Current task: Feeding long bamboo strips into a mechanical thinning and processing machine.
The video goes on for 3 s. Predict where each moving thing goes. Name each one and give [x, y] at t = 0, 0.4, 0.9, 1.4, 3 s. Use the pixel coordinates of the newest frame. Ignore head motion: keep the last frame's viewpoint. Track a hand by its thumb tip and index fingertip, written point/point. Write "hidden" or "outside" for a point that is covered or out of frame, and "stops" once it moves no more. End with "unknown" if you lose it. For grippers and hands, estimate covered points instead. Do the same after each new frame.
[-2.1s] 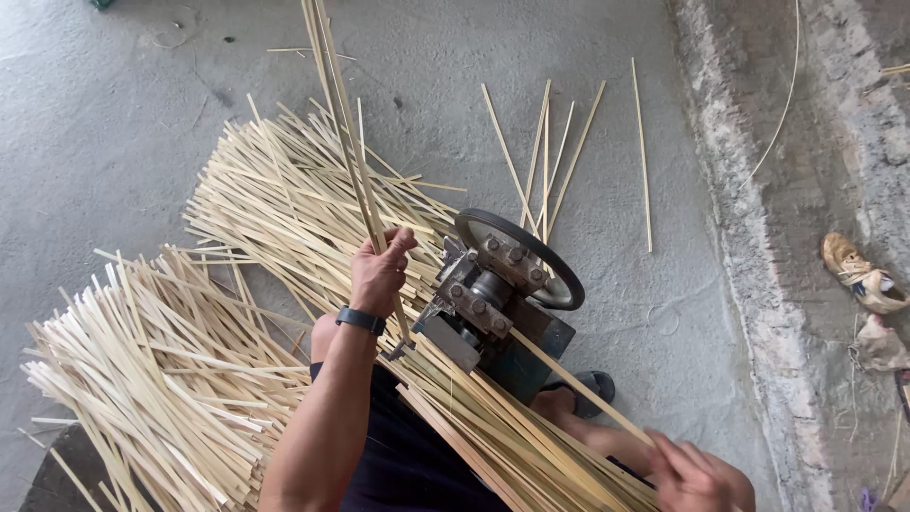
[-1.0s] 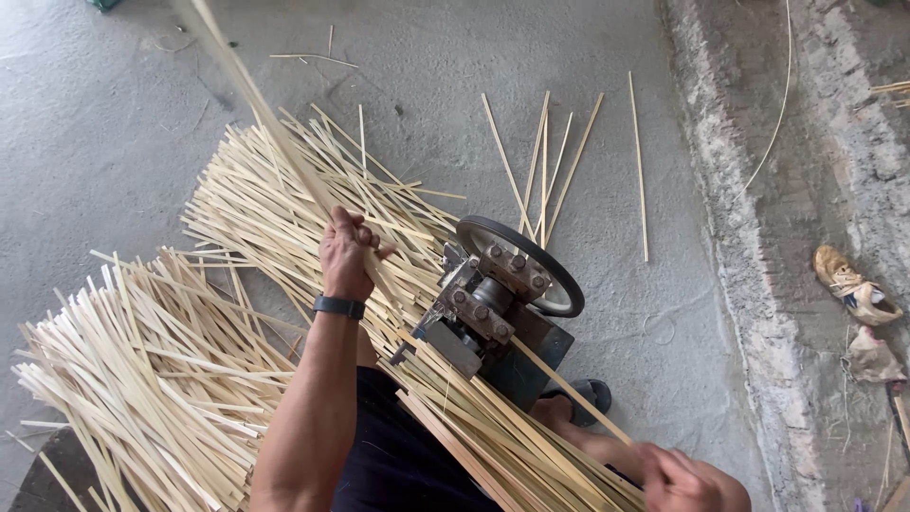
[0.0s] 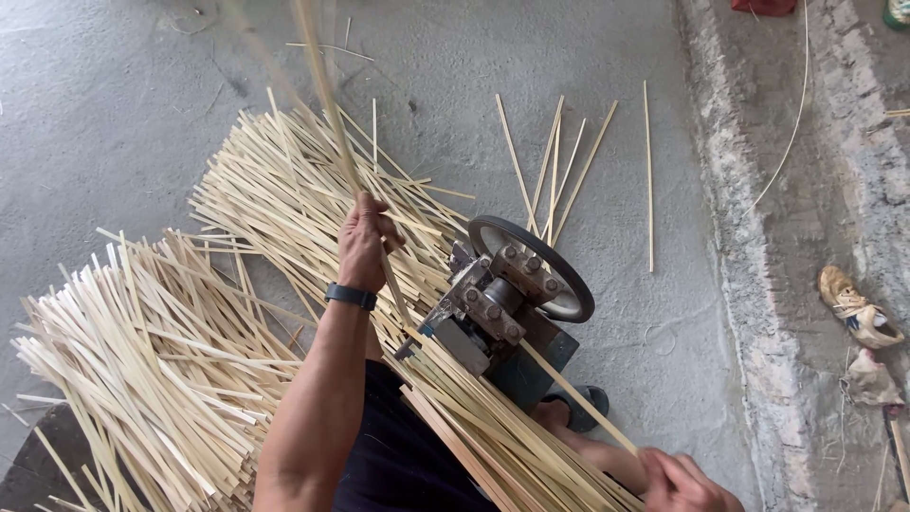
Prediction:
bunch of thin bamboo strips: [348, 164] [362, 165] [401, 166] [339, 169] [367, 175]
long bamboo strip: [583, 401] [603, 403] [319, 127] hidden hidden
left hand: [367, 198]/[388, 212] [407, 221]/[411, 231] [417, 217]/[426, 233] [365, 208]/[381, 219] [396, 224]/[399, 227]
right hand: [636, 446]/[641, 443] [579, 451]/[583, 436] unknown

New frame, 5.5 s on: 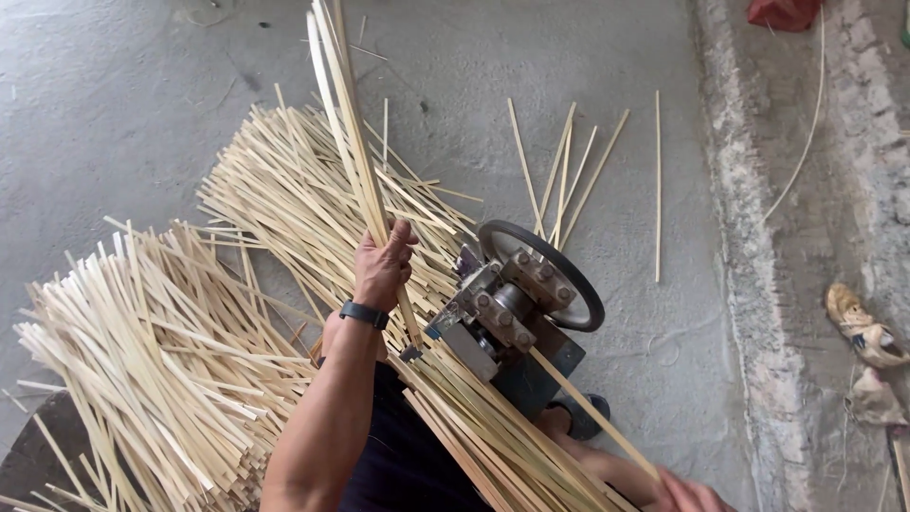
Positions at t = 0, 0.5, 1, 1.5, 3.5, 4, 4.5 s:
bunch of thin bamboo strips: [361, 178] [428, 182] [378, 167] [403, 175] [384, 176] [405, 184] [425, 188]
long bamboo strip: [597, 415] [487, 295] hidden hidden hidden hidden hidden
long bamboo strip: hidden hidden hidden hidden hidden [608, 427] [636, 424]
left hand: [398, 220]/[402, 228] [446, 227]/[445, 234] [402, 204]/[409, 214] [434, 230]/[427, 233] [414, 238]/[411, 240] [444, 244]/[430, 235] [453, 242]/[441, 236]
right hand: [676, 502]/[683, 485] [583, 474]/[587, 463] [688, 492]/[688, 492] [585, 456]/[588, 447] unknown

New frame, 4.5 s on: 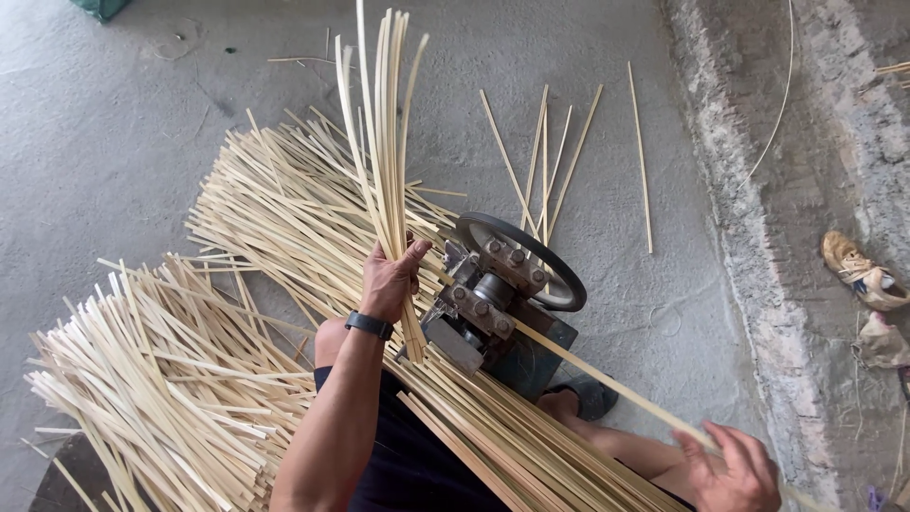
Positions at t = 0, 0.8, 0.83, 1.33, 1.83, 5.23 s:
bunch of thin bamboo strips: [390, 192] [384, 173] [381, 171] [340, 172] [363, 171] hidden
long bamboo strip: [633, 397] [302, 144] [299, 142] hidden hidden hidden
long bamboo strip: hidden hidden hidden [621, 424] [617, 403] hidden
left hand: [424, 242]/[413, 237] [407, 217]/[410, 222] [404, 216]/[408, 221] [373, 213]/[374, 227] [408, 240]/[395, 230] outside
right hand: [675, 439]/[701, 426] [607, 455]/[612, 452] [613, 456]/[617, 453] [665, 449]/[672, 442] [592, 412]/[604, 390] [557, 476]/[571, 423]

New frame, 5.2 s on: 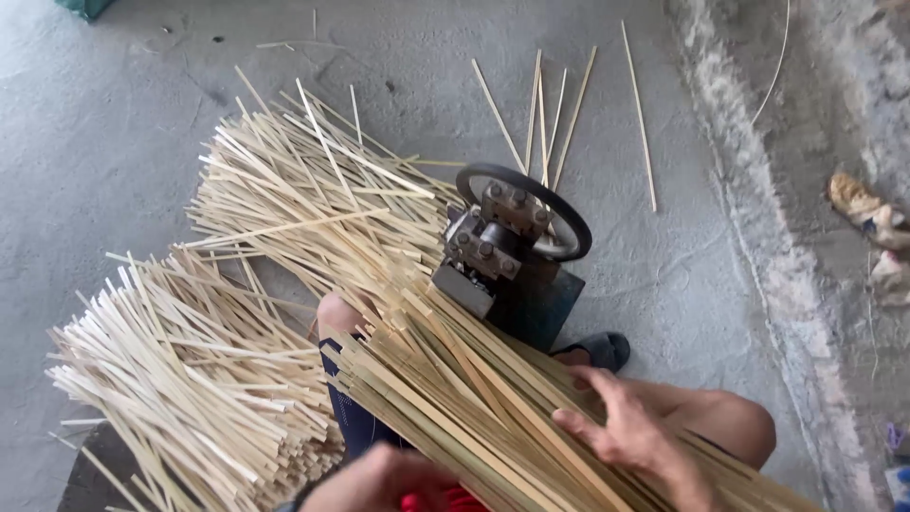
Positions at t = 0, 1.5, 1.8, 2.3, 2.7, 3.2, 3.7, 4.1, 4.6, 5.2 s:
bunch of thin bamboo strips: hidden hidden hidden hidden hidden hidden hidden hidden [330, 128] [356, 132]
long bamboo strip: hidden [631, 417] [637, 375] [502, 284] [292, 124] [300, 118] [334, 127] [348, 126] hidden hidden
long bamboo strip: hidden hidden hidden hidden [583, 404] [638, 374] [553, 305] [296, 132] hidden hidden
long bamboo strip: hidden hidden hidden hidden hidden hidden hidden [647, 368] [632, 353] [316, 140]
left hand: [432, 508]/[454, 484] [380, 309]/[374, 316] [382, 228]/[379, 221] [395, 189]/[401, 185] [398, 192]/[407, 185] [364, 200]/[378, 194] [388, 193]/[404, 200] [396, 195]/[415, 198] [365, 193]/[394, 198] [396, 194]/[413, 196]
right hand: [560, 412]/[573, 367] [731, 466]/[731, 447] [699, 418]/[704, 405] [574, 403]/[578, 392] [636, 428]/[631, 415] [696, 399]/[699, 395] [588, 409]/[590, 400] [688, 396]/[686, 385] [582, 346]/[585, 321] [620, 415]/[618, 413]

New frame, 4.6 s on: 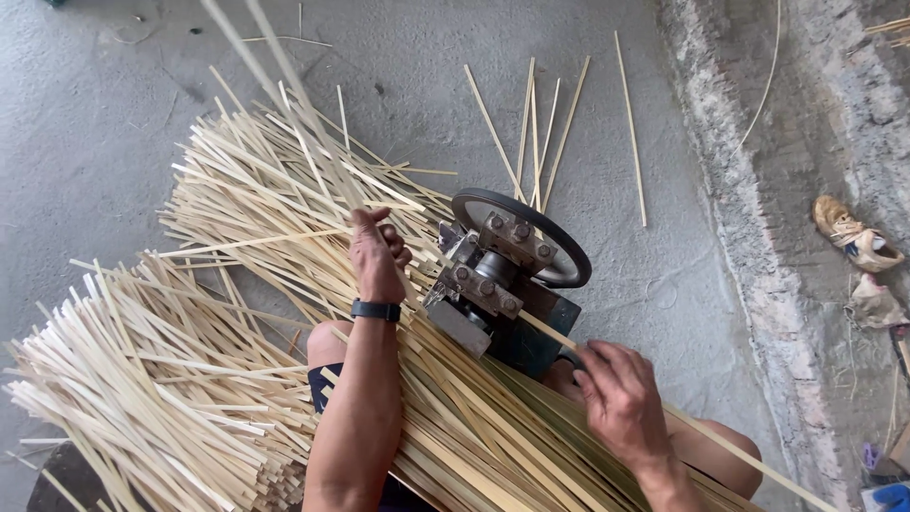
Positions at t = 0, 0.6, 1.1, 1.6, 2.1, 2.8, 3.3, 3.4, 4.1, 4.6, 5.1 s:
bunch of thin bamboo strips: [320, 142] [347, 147] [269, 145] [360, 148] [330, 146] [356, 157] [326, 152] [268, 151] [360, 164] [305, 152] [362, 164]
long bamboo strip: [626, 387] [305, 154] hidden hidden hidden hidden hidden hidden hidden hidden hidden
long bamboo strip: hidden hidden [628, 387] [516, 311] hidden hidden hidden hidden hidden hidden hidden
long bamboo strip: hidden hidden hidden hidden [634, 386] [526, 307] [253, 129] hidden hidden hidden hidden
long bamboo strip: hidden hidden hidden hidden hidden hidden [643, 392] [616, 381] [418, 232] hidden hidden
long bamboo strip: hidden hidden hidden hidden hidden hidden hidden hidden hidden [638, 381] [589, 355]
left hand: [355, 211]/[385, 215] [387, 212]/[405, 215] [352, 219]/[377, 221] [392, 208]/[408, 222] [368, 210]/[390, 213] [389, 207]/[402, 220] [356, 209]/[381, 209] [336, 213]/[365, 212] [395, 206]/[409, 218] [350, 208]/[378, 215] [402, 209]/[409, 215]
right hand: [575, 377]/[578, 352] [609, 443]/[607, 440] [710, 440]/[712, 429] [559, 430]/[557, 425] [694, 421]/[697, 423] [549, 439]/[550, 435] [698, 422]/[704, 427] [668, 411]/[667, 408] [551, 457]/[555, 447] [716, 434]/[710, 413] [550, 436]/[557, 417]

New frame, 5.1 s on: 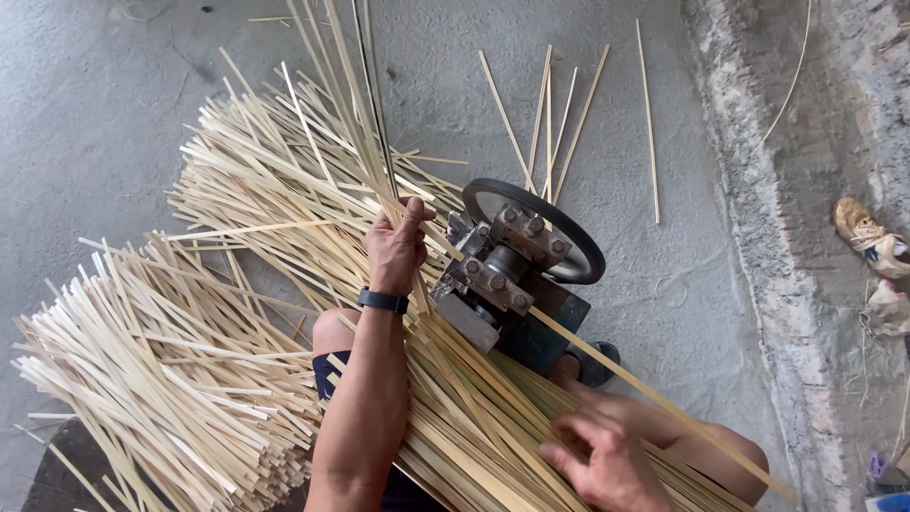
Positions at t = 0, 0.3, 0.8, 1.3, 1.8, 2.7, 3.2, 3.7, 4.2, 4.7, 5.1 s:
bunch of thin bamboo strips: [373, 154] [372, 153] [266, 151] [365, 154] [373, 157] [375, 153] [355, 157] [305, 147] [356, 155] [368, 161] [348, 149]
large bundle of long bamboo strips: [515, 434] [515, 434] [515, 434] [515, 434] [515, 434] [535, 437] [547, 430] [517, 436] stops
long bamboo strip: [597, 356] [386, 199] hidden hidden hidden hidden hidden hidden hidden hidden hidden
long bamboo strip: hidden hidden [646, 392] [607, 365] [331, 152] [271, 151] [266, 180] hidden hidden hidden hidden
long bamboo strip: hidden hidden hidden hidden hidden hidden hidden hidden [632, 386] [528, 314] [289, 116]
left hand: [412, 201]/[419, 208] [409, 198]/[418, 204] [345, 197]/[368, 202] [407, 201]/[411, 209] [404, 200]/[413, 211] [408, 203]/[425, 220] [405, 207]/[410, 214] [363, 193]/[384, 190] [408, 210]/[406, 212] [414, 207]/[420, 211] [393, 193]/[401, 201]
right hand: [554, 435]/[561, 416] [565, 467]/[562, 444] [722, 434]/[709, 425] [580, 423]/[587, 405] [546, 465]/[564, 433] [522, 495]/[553, 441] [578, 455]/[620, 404] [623, 457]/[616, 418] [655, 407]/[652, 392] [590, 426]/[593, 406] [678, 415]/[677, 397]

